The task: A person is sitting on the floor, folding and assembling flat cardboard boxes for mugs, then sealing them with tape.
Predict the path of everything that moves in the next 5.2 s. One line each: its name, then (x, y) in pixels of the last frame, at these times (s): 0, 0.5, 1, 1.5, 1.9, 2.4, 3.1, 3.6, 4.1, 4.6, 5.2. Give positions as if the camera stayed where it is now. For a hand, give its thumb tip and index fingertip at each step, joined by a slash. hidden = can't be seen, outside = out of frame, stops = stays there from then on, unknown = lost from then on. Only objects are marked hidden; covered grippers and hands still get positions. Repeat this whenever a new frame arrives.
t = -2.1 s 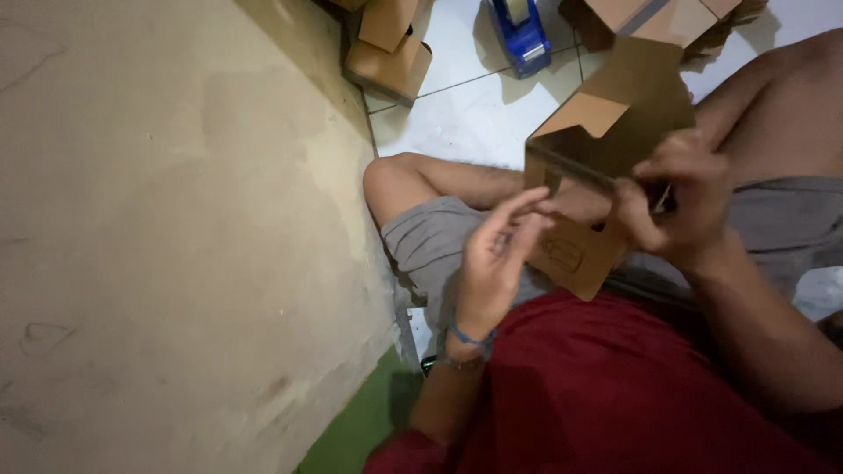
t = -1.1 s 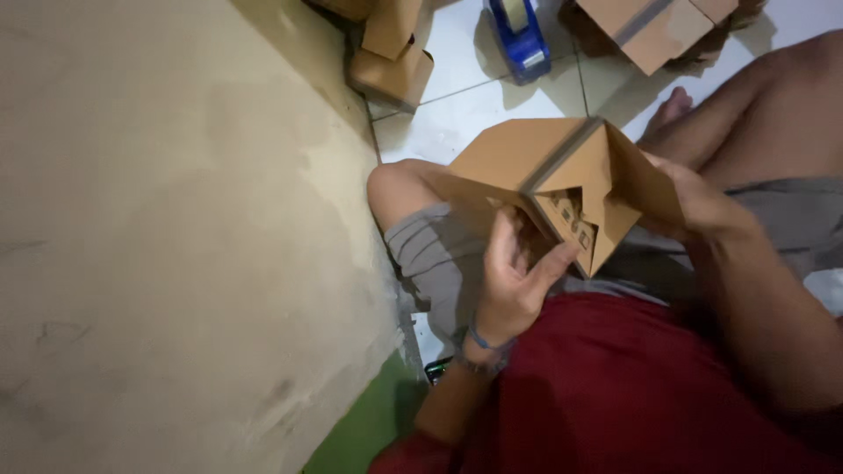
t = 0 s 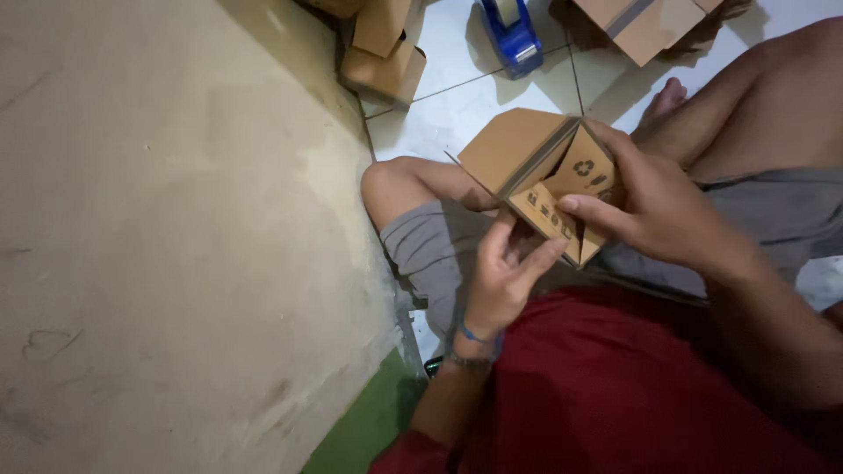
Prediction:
brown cardboard mug box: (543, 182) (531, 183) (514, 191) (509, 147) (467, 117) (477, 111) (479, 120) (480, 119) (502, 126) (492, 150) (500, 154)
left hand: (561, 250)/(548, 204) (543, 248)/(538, 215) (533, 251)/(532, 214) (529, 208)/(535, 187) (497, 155)/(494, 132) (507, 153)/(502, 134) (497, 156)/(480, 130) (495, 154)/(480, 124) (492, 166)/(490, 136) (516, 207)/(518, 170) (533, 240)/(525, 184)
right hand: (566, 209)/(575, 123) (566, 206)/(536, 127) (547, 189)/(525, 138) (534, 159)/(519, 100) (530, 43)/(540, 35) (529, 37)/(531, 50) (536, 69)/(533, 75) (525, 93)/(525, 102) (586, 88)/(583, 79) (563, 177)/(563, 131) (564, 196)/(586, 126)

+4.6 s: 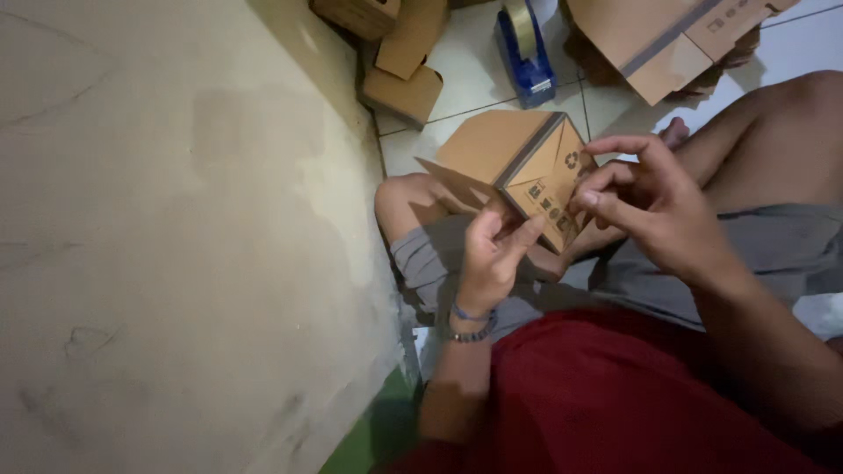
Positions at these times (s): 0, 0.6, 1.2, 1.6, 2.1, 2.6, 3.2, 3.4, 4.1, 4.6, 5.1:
brown cardboard mug box: (520, 174) (531, 178) (571, 211) (511, 168) (544, 174) hidden hidden hidden hidden hidden hidden
brown cardboard mug box: (665, 33) (665, 33) (665, 33) (665, 33) (665, 33) (665, 33) outside (556, 84) (494, 170) (632, 204) (571, 192)
left hand: (542, 229)/(543, 194) (564, 260)/(555, 207) (572, 263)/(576, 228) (556, 247)/(552, 246) (461, 206)/(457, 195) (470, 203)/(476, 190) (497, 190)/(497, 186) (535, 193)/(518, 163) (505, 261)/(502, 238) (533, 251)/(550, 205) (554, 266)/(555, 230)
right hand: (588, 203)/(589, 160) (588, 221)/(609, 157) (597, 226)/(611, 162) (573, 231)/(574, 146) (588, 162)/(582, 134) (594, 65)/(619, 27) (627, 101)/(643, 68) (575, 185)/(565, 153) (587, 224)/(591, 231) (772, 98)/(772, 87) (574, 237)/(647, 90)

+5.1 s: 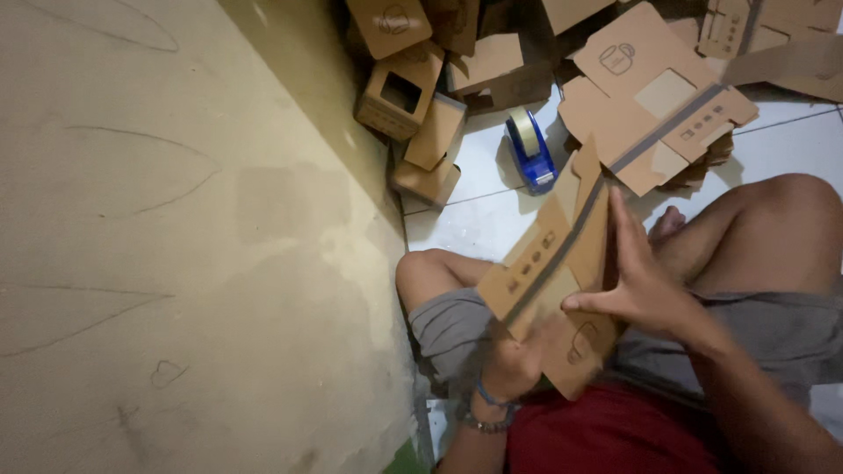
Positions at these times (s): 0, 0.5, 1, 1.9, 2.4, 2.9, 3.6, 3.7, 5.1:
brown cardboard mug box: (560, 270) (572, 285) (569, 274) (592, 322) (597, 348) (605, 328) (549, 300) (550, 300) (546, 279)
left hand: (551, 335)/(551, 303) (542, 348)/(494, 275) (518, 306)/(492, 271) (566, 353)/(509, 259) (573, 354)/(552, 297) (565, 315)/(544, 274) (557, 318)/(498, 251) (556, 323)/(500, 253) (558, 317)/(554, 304)
right hand: (565, 309)/(618, 189) (620, 296)/(601, 251) (651, 262)/(629, 267) (696, 251)/(652, 240) (671, 293)/(643, 277) (667, 287)/(655, 269) (596, 306)/(580, 245) (592, 313)/(569, 260) (573, 317)/(558, 307)

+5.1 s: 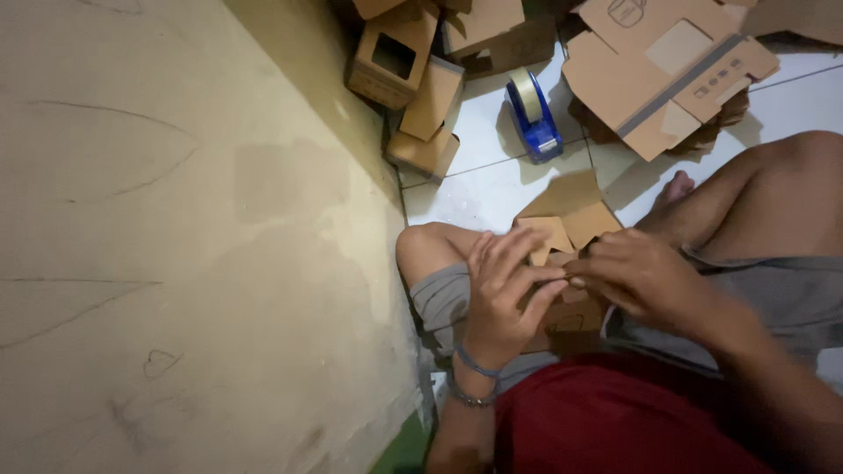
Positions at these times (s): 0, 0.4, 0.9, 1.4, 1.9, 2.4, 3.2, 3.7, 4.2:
brown cardboard mug box: (564, 257) (556, 236) (534, 220) (555, 268) (570, 252) (558, 255) (554, 258) (553, 274) (566, 267)
left hand: (568, 292)/(564, 278) (541, 276)/(534, 276) (537, 264)/(534, 271) (585, 326)/(600, 302) (590, 307)/(588, 273) (583, 311)/(577, 267) (587, 319)/(586, 283) (587, 352)/(590, 321) (581, 337)/(590, 309)
right hand: (583, 290)/(567, 280) (607, 277)/(614, 267) (575, 289)/(562, 269) (619, 294)/(582, 236) (598, 266)/(600, 207) (593, 272)/(581, 215) (584, 281)/(576, 208) (620, 278)/(574, 234) (602, 257)/(564, 213)

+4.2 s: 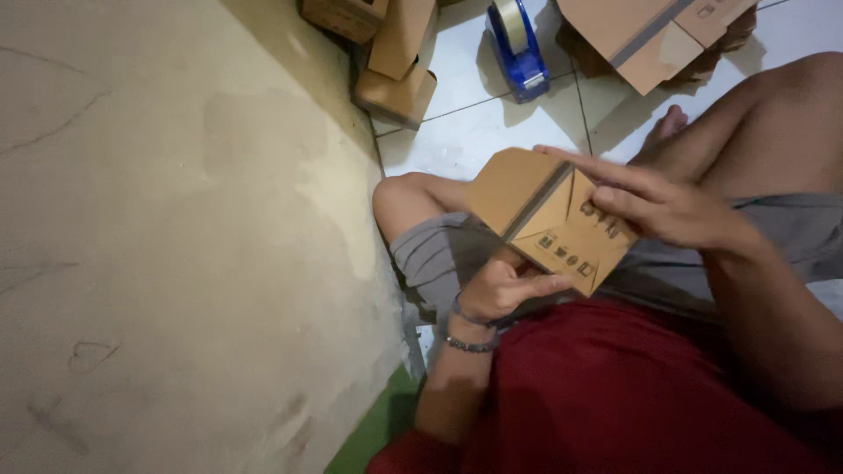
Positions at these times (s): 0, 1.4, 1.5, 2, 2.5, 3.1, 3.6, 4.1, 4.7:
brown cardboard mug box: (553, 217) (463, 140) (461, 138) (464, 135) (469, 140) (474, 152) stops
left hand: (568, 290)/(577, 260) (502, 163)/(490, 150) (498, 162)/(487, 149) (499, 159)/(486, 141) (502, 162)/(489, 146) (497, 170)/(485, 155) (503, 173)/(495, 157) stops
right hand: (593, 205)/(552, 157) (529, 73)/(538, 67) (521, 70)/(532, 69) (538, 65)/(536, 73) (553, 77)/(555, 87) (542, 100)/(536, 105) (546, 94)/(541, 100) (545, 102)/(539, 103) (530, 124)/(537, 134)

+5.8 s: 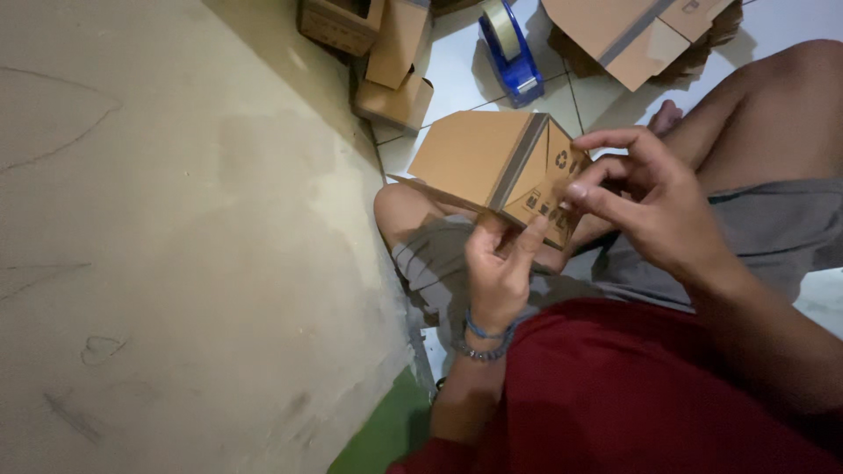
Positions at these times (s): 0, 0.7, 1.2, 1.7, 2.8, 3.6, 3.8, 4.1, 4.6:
brown cardboard mug box: (501, 175) (491, 180) (503, 189) (540, 198) (522, 172) outside stops
brown cardboard mug box: (639, 29) (639, 29) (639, 29) (639, 29) (639, 29) outside outside outside (530, 172)
left hand: (543, 228)/(537, 200) (557, 241)/(554, 227) (497, 233)/(489, 203) (558, 256)/(558, 226) (513, 221)/(523, 204) (526, 208)/(533, 199) (525, 207)/(534, 197) (525, 211)/(533, 199) (439, 209)/(493, 190)
right hand: (572, 196)/(574, 154) (570, 197)/(574, 151) (577, 229)/(576, 151) (578, 213)/(565, 130) (589, 181)/(596, 123) (582, 65)/(611, 13) (586, 52)/(610, 34) outside (639, 149)/(606, 166)

